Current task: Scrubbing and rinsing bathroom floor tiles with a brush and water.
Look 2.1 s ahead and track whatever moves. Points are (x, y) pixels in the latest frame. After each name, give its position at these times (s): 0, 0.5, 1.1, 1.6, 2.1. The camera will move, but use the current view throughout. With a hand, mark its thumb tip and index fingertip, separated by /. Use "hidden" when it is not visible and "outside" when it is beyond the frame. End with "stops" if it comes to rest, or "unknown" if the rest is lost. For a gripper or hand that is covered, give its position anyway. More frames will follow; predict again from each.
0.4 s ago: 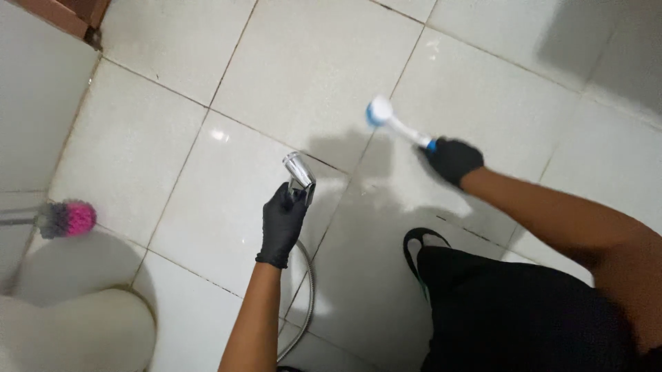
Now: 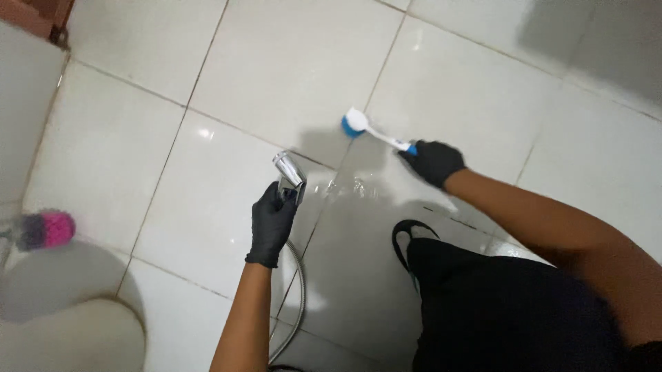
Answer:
white and blue scrub brush: (379, 134) (497, 185) (516, 197) (435, 133) (530, 50)
chrome bidet sprayer with hose: (290, 175) (312, 173) (361, 168) (373, 181) (383, 167)
left hand: (295, 192)/(290, 193) (319, 192)/(313, 195) (375, 184)/(369, 193) (399, 204)/(379, 199) (399, 192)/(384, 178)
right hand: (399, 156)/(418, 157) (519, 213)/(530, 204) (533, 226)/(552, 225) (461, 149)/(473, 151) (535, 82)/(542, 100)

